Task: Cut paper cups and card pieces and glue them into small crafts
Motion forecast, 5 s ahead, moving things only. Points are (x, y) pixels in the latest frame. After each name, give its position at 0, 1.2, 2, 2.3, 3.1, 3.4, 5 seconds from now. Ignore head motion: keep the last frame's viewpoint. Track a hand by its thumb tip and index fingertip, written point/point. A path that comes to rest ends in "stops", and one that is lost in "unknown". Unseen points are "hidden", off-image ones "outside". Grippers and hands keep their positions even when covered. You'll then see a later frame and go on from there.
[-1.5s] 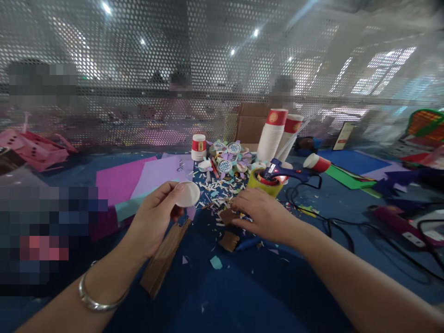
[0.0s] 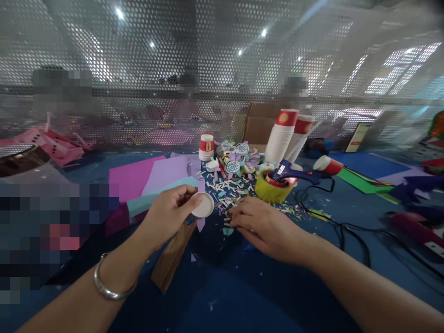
white round paper cup bottom: (202, 204) (210, 232) (205, 233) stops
light blue paper strip: (158, 197) (158, 197) (158, 197) (184, 190) (173, 192) (170, 192) (243, 280)
small dark-handled scissors: hidden (259, 208) (257, 209) (258, 208) (260, 210) (261, 210) (270, 220)
left hand: (205, 196)/(203, 200) (229, 235)/(228, 230) (238, 244)/(238, 247) (188, 200)/(194, 187) (170, 199)/(167, 190) (171, 199)/(166, 191) (224, 318)/(245, 298)
right hand: (239, 227)/(231, 231) (254, 206)/(252, 210) (253, 207)/(253, 212) (253, 208)/(252, 213) (252, 211)/(251, 214) (252, 211)/(251, 215) (289, 285)/(271, 283)

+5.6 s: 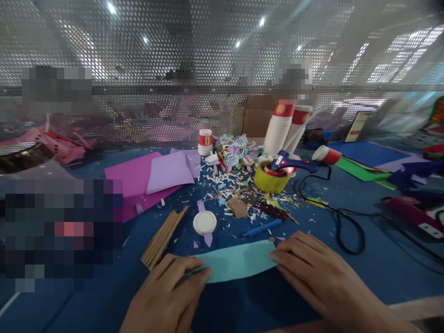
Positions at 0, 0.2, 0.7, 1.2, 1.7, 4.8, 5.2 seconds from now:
light blue paper strip: (232, 263) (231, 266) (227, 264) (225, 264) (226, 263) hidden (252, 266)
left hand: (195, 282)/(215, 272) (192, 293)/(210, 282) (190, 267)/(185, 281) (185, 265)/(178, 282) (182, 262)/(174, 278) unknown
right hand: (286, 259)/(272, 265) (288, 261)/(278, 270) (281, 254)/(280, 268) (276, 249)/(281, 265) (276, 251)/(280, 266) (295, 229)/(282, 226) (270, 208)/(270, 210)

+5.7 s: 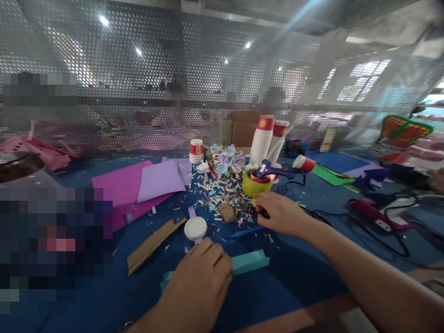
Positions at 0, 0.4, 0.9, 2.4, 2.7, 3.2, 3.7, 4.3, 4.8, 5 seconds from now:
light blue paper strip: (237, 265) (237, 264) (236, 273) (243, 271) (253, 273) (253, 273) (254, 272) (256, 272) stops
small dark-handled scissors: (257, 210) (263, 210) (291, 228) (297, 287) (294, 284) (281, 289) (276, 289) (269, 289) (262, 288) (254, 288)
left hand: (227, 271)/(229, 279) (225, 277)/(233, 278) (228, 281)/(228, 288) (231, 279)/(268, 279) (232, 284)/(268, 268) (248, 303)/(268, 266) (252, 311)/(266, 266) unknown
right hand: (263, 214)/(262, 215) (265, 215)/(263, 215) (292, 234)/(299, 238) (297, 299)/(290, 285) (295, 295)/(286, 283) (282, 298)/(273, 286) (283, 299)/(280, 289) (287, 302)/(277, 298) (279, 297)/(268, 299) (271, 300)/(259, 301)

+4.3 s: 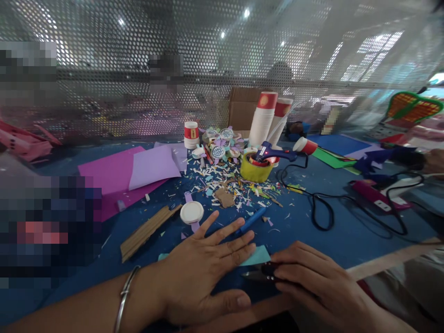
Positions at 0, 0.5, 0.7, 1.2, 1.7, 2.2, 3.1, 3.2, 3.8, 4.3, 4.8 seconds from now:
light blue paper strip: (253, 256) (254, 256) (255, 254) (255, 251) (220, 259) (219, 262) (218, 267) (218, 268) (206, 269) (201, 272) (193, 272)
small dark-handled scissors: (266, 272) (259, 273) (251, 273) (238, 278) (242, 278) (242, 281) (232, 283) (230, 285) (210, 286) (204, 288) (190, 288)
right hand: (284, 284)/(274, 279) (276, 279)/(265, 281) (269, 283)/(256, 283) (260, 293)/(245, 288) (258, 285)/(244, 284) (263, 288)/(248, 286) (262, 303)/(236, 291) (260, 305)/(233, 292) (229, 303)/(213, 298) (225, 304)/(209, 301) (209, 310)/(195, 304)

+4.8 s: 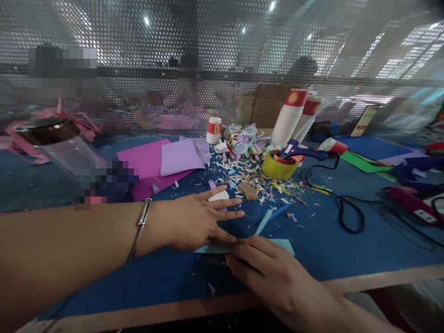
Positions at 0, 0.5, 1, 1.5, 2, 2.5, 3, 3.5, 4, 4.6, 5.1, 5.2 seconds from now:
light blue paper strip: (223, 248) (256, 245) (237, 247) (259, 244) (266, 253) (202, 179) (194, 166) (201, 164) (198, 168) (187, 176) stops
small dark-handled scissors: (222, 260) (194, 259) (240, 270) (294, 193) (288, 195) (268, 180) (262, 186) (265, 188) (267, 189) (264, 190) (259, 182) (255, 178)
left hand: (218, 242)/(239, 245) (213, 239)/(241, 247) (224, 244)/(244, 244) (251, 257)/(246, 239) (243, 253)/(245, 245) (204, 166)/(201, 177) (190, 170)/(194, 163) (189, 170)/(199, 161) (190, 173)/(195, 169) (191, 172)/(188, 167) (188, 168)/(190, 170) (188, 167)/(190, 170)
right hand: (240, 280)/(227, 273) (202, 270)/(199, 267) (259, 272)/(246, 277) (295, 192)/(293, 195) (284, 192)/(278, 194) (258, 178)/(255, 182) (253, 184)/(253, 191) (255, 186)/(253, 190) (259, 188)/(259, 196) (255, 189)/(255, 196) (251, 181)/(246, 184) (247, 178)/(241, 178)

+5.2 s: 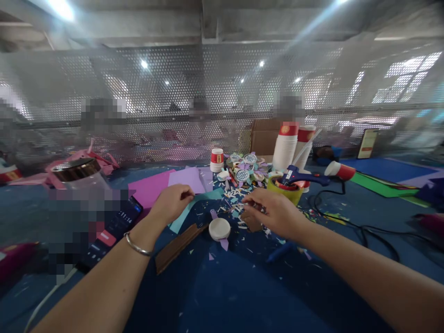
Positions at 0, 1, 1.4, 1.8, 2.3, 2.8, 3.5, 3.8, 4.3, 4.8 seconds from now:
light blue paper strip: (191, 203) (223, 196) (214, 211) (233, 195) (235, 194) (236, 205) (238, 207) (238, 207) (240, 217) (233, 221)
small dark-handled scissors: (256, 206) (255, 200) (322, 229) stops
left hand: (191, 196)/(194, 199) (210, 197)/(215, 198) (217, 185)/(219, 187) (235, 205)/(244, 210) (243, 212)/(246, 216) (246, 218)/(247, 230) (248, 218)/(245, 235) (248, 220)/(246, 235) (258, 249)/(250, 246) (242, 209)/(236, 220)
right hand: (248, 207)/(243, 207) (241, 196)/(239, 200) (233, 224)/(220, 215) (238, 206)/(242, 215) (237, 199)/(244, 198) (237, 199)/(247, 196) (239, 198)/(246, 200) (241, 196)/(247, 201) (244, 191)/(245, 198) (243, 200)/(240, 198)

